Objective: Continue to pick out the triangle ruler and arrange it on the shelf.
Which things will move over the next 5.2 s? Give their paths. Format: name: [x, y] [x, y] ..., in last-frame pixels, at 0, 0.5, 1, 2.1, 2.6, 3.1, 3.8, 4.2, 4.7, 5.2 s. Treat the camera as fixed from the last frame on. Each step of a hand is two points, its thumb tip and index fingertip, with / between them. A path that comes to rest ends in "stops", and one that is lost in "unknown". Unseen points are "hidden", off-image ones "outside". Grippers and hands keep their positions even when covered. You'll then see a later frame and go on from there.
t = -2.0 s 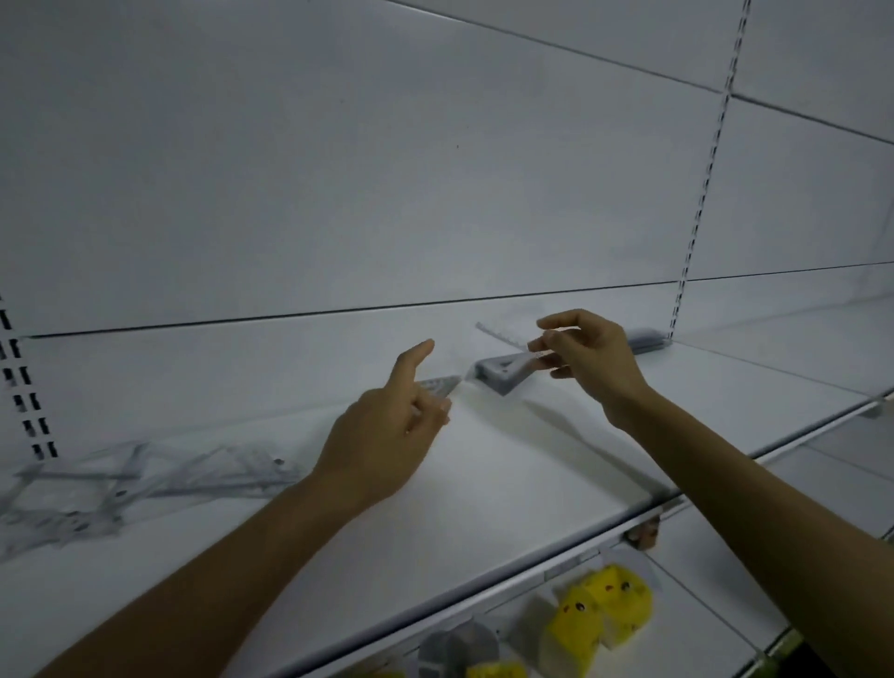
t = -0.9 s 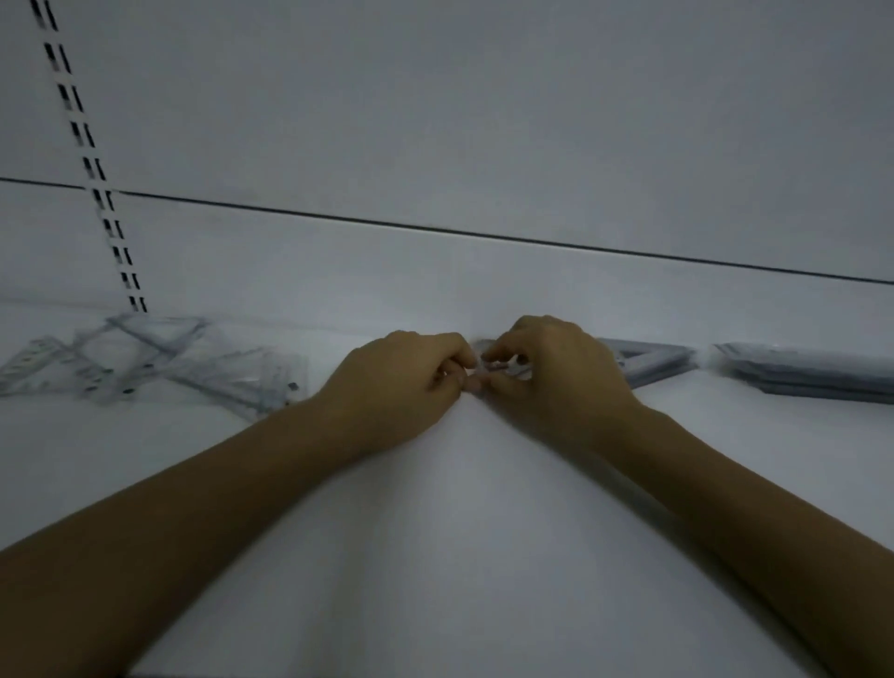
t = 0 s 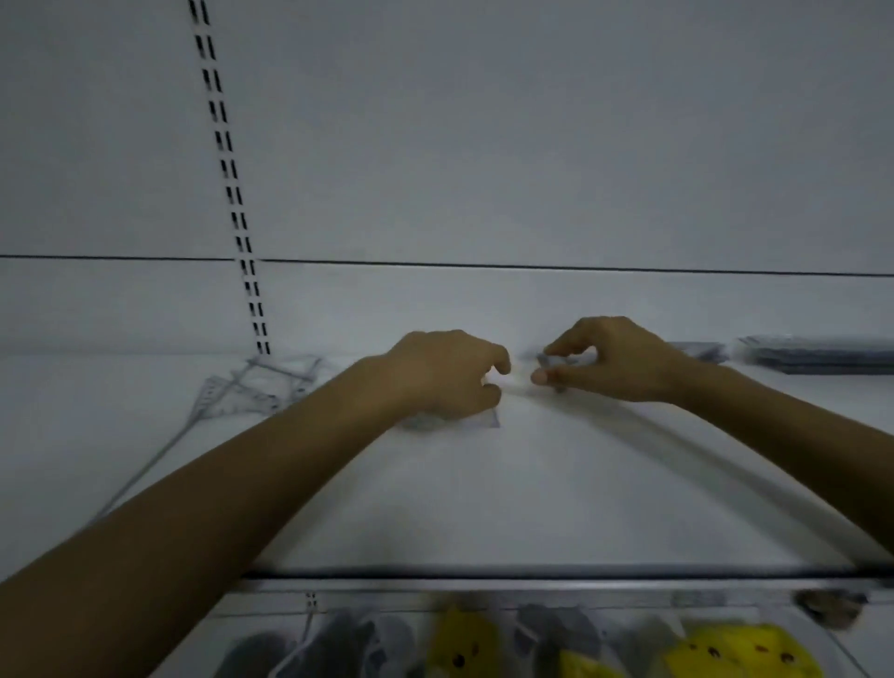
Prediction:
clear triangle ruler: hidden hidden [401, 385] [572, 340] [566, 363] [564, 366] [564, 366] [564, 366] hidden hidden
clear triangle ruler: hidden hidden [319, 374] [446, 299] [522, 320] [535, 302] [599, 309] [593, 342] [572, 354] [568, 361]
left hand: [502, 379]/[511, 357] [325, 411]/[350, 370] [311, 366]/[339, 334] [430, 312]/[440, 301] [483, 322]/[505, 315] [497, 311]/[503, 298] [560, 296]/[567, 288] [573, 324]/[590, 316] [572, 382]/[542, 342] [573, 379]/[547, 372]
right hand: [530, 375]/[542, 355] [372, 397]/[430, 398] [409, 383]/[418, 390] [607, 321]/[594, 324] [594, 328]/[595, 324] [578, 318]/[588, 315] [639, 331]/[637, 302] [633, 326]/[620, 322] [599, 344]/[600, 348] [593, 362]/[571, 365]

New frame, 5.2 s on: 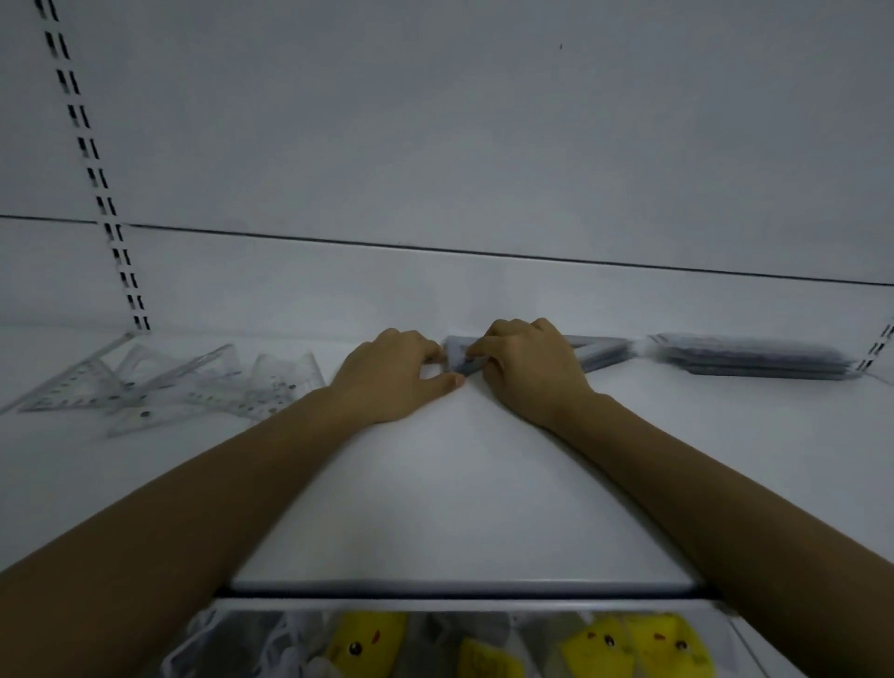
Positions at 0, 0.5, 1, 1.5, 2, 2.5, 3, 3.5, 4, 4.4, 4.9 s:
clear triangle ruler: [465, 351] [446, 350] [425, 349] [425, 349] hidden hidden hidden hidden hidden hidden hidden
clear triangle ruler: hidden hidden hidden [248, 374] [208, 349] [191, 342] [436, 327] [470, 331] [469, 352] [469, 352] hidden
clear triangle ruler: hidden hidden hidden [161, 349] [131, 334] [149, 291] [405, 282] [394, 296] [429, 291] [459, 316] [465, 347]
left hand: [466, 370]/[448, 362] [339, 345]/[344, 343] [191, 399]/[234, 371] [190, 355]/[180, 346] [142, 300]/[167, 296] [193, 300]/[186, 292] [440, 307]/[419, 295] [376, 319]/[379, 305] [422, 303]/[414, 328] [433, 299]/[456, 336] [423, 347]/[439, 334]
right hand: [490, 353]/[474, 355] [371, 342]/[368, 323] [258, 390]/[283, 358] [293, 370]/[323, 356] [275, 336]/[293, 334] [243, 323]/[281, 284] [476, 333]/[473, 296] [512, 341]/[513, 348] [506, 332]/[476, 319] [496, 319]/[494, 323] [498, 344]/[504, 352]

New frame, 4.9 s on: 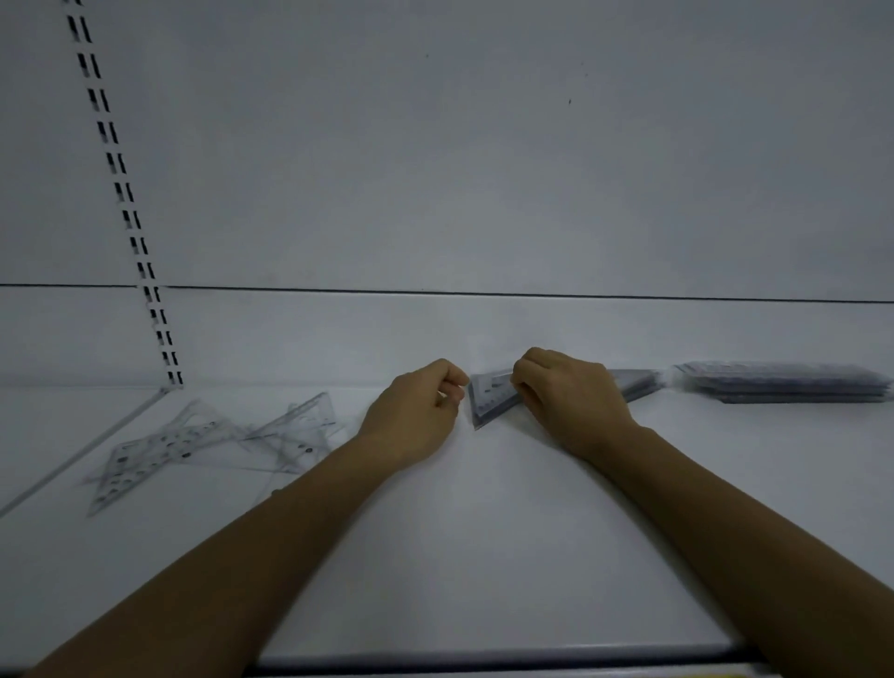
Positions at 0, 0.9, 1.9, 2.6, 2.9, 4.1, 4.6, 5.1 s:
clear triangle ruler: [493, 389] hidden [396, 397] [396, 397] hidden hidden hidden hidden
clear triangle ruler: hidden hidden [306, 403] [308, 363] [374, 349] [491, 395] stops
clear triangle ruler: hidden hidden [263, 385] [261, 356] [270, 330] [452, 343] [434, 336] [511, 319]
left hand: [451, 390]/[466, 377] [436, 361]/[444, 331] [265, 382]/[287, 383] [257, 365]/[272, 373] [278, 344]/[299, 358] [454, 350]/[454, 361] [441, 333]/[455, 351] [483, 328]/[490, 312]
right hand: [524, 383]/[531, 391] [455, 366]/[443, 354] [302, 396]/[325, 396] [337, 368]/[320, 361] [410, 329]/[376, 326] [518, 391]/[504, 388] [496, 356]/[493, 351] [499, 322]/[483, 320]

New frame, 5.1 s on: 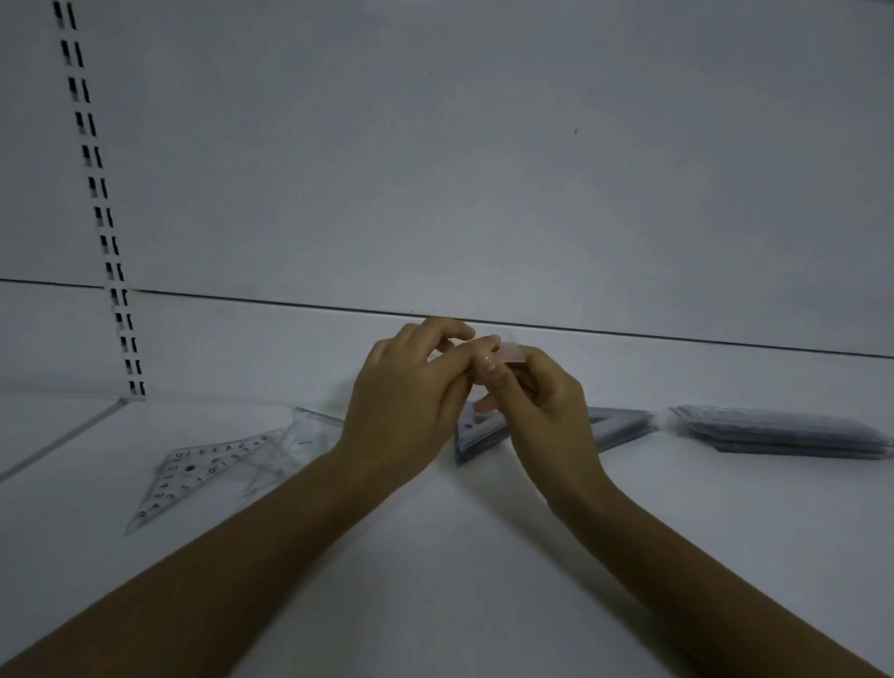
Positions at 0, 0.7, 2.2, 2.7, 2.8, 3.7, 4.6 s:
clear triangle ruler: [503, 352] [477, 422] hidden [461, 424] [461, 424] [461, 424] hidden
clear triangle ruler: hidden hidden [305, 408] [183, 379] [177, 369] [422, 361] [478, 422]
clear triangle ruler with bold numbers: [189, 472] [189, 472] [181, 432] [58, 463] [33, 469] [121, 448] [410, 416]
left hand: [473, 360]/[481, 341] [399, 360]/[402, 368] [230, 436]/[252, 402] [184, 342]/[197, 397] [178, 338]/[193, 387] [221, 361]/[238, 392] [410, 381]/[420, 363]
right hand: [490, 356]/[473, 351] [514, 425]/[483, 419] [315, 361]/[329, 380] [178, 379]/[192, 374] [181, 389]/[187, 366] [461, 344]/[435, 345] [496, 412]/[486, 411]

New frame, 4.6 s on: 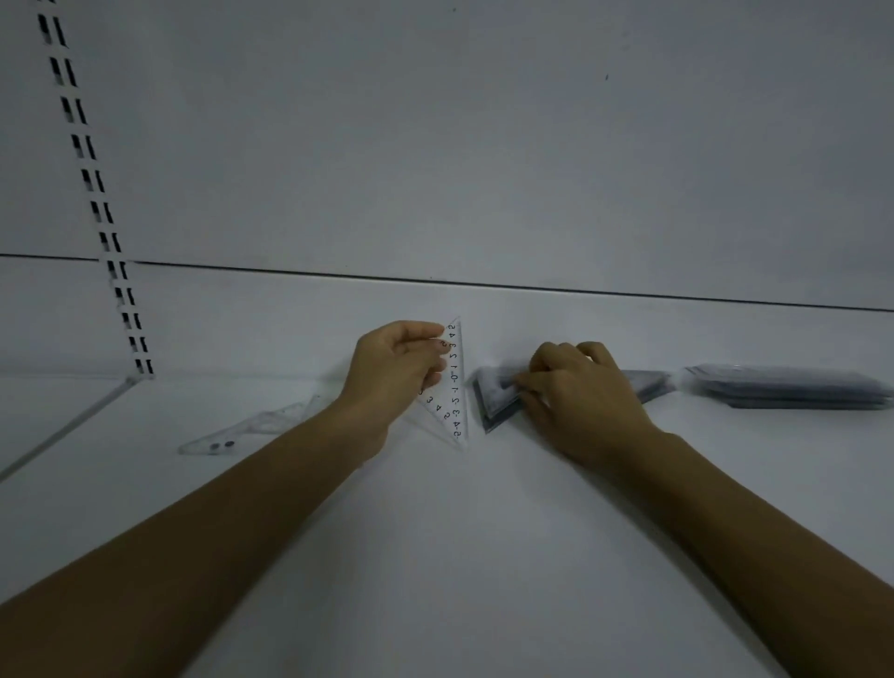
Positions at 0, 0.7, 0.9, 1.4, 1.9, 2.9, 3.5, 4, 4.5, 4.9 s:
clear triangle ruler with bold numbers: [446, 384] [500, 389] [500, 389] [461, 394] [401, 401] [401, 401] [401, 401] hidden hidden hidden
clear triangle ruler: hidden hidden hidden hidden [296, 416] [280, 366] [413, 347] [505, 377] [507, 384] [498, 389]
clear long triangle ruler: hidden hidden hidden hidden hidden hidden [365, 460] [362, 426] [447, 339] [489, 328]
left hand: [436, 350]/[444, 331] [451, 343]/[456, 340] [449, 351]/[455, 343] [426, 358]/[429, 335] [259, 444]/[279, 386] [228, 350]/[289, 377] [293, 442]/[326, 439] [327, 427]/[320, 430] [458, 336]/[459, 331] [484, 331]/[483, 325]
right hand: [521, 378]/[507, 378] [545, 388]/[528, 382] [542, 383]/[518, 372] [458, 388]/[452, 371] [314, 430]/[340, 434] [331, 371]/[321, 365] [422, 339]/[418, 328] [535, 385]/[510, 371] [533, 372]/[507, 341] [497, 336]/[491, 325]

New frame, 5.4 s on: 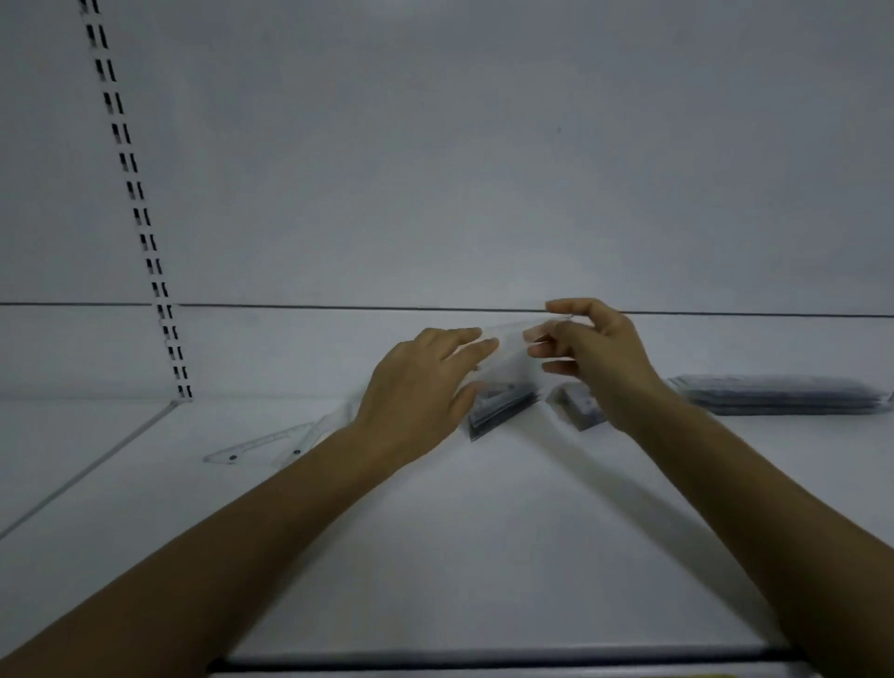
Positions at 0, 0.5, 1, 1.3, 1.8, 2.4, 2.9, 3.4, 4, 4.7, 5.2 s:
clear long triangle ruler: [514, 350] [606, 387] [608, 395] [608, 395] [608, 395] [608, 395] [608, 395] [608, 395] hidden hidden hidden
clear long triangle ruler with dot: [256, 447] [256, 447] [256, 447] [255, 445] [254, 441] [220, 372] [276, 352] [322, 353] [585, 398] [583, 416] [583, 416]
clear triangle ruler with dot: hidden [315, 446] [315, 446] [315, 446] [315, 446] [315, 446] [315, 446] [313, 449] [387, 409] [384, 404] [461, 357]
left hand: [475, 383]/[483, 344] [590, 407]/[586, 405] [596, 404]/[592, 368] [411, 415]/[412, 381] [280, 424]/[289, 428] [245, 359]/[252, 390] [271, 454]/[296, 410] [307, 434]/[309, 444] [352, 410]/[358, 405] [349, 405]/[355, 413] [367, 543]/[374, 467]
right hand: [553, 324]/[548, 303] [647, 369]/[630, 368] [613, 344]/[608, 339] [458, 360]/[458, 366] [336, 428]/[356, 431] [324, 384]/[342, 367] [365, 381]/[369, 370] [409, 366]/[410, 357] [618, 388]/[597, 366] [397, 408]/[397, 385] [491, 344]/[484, 332]

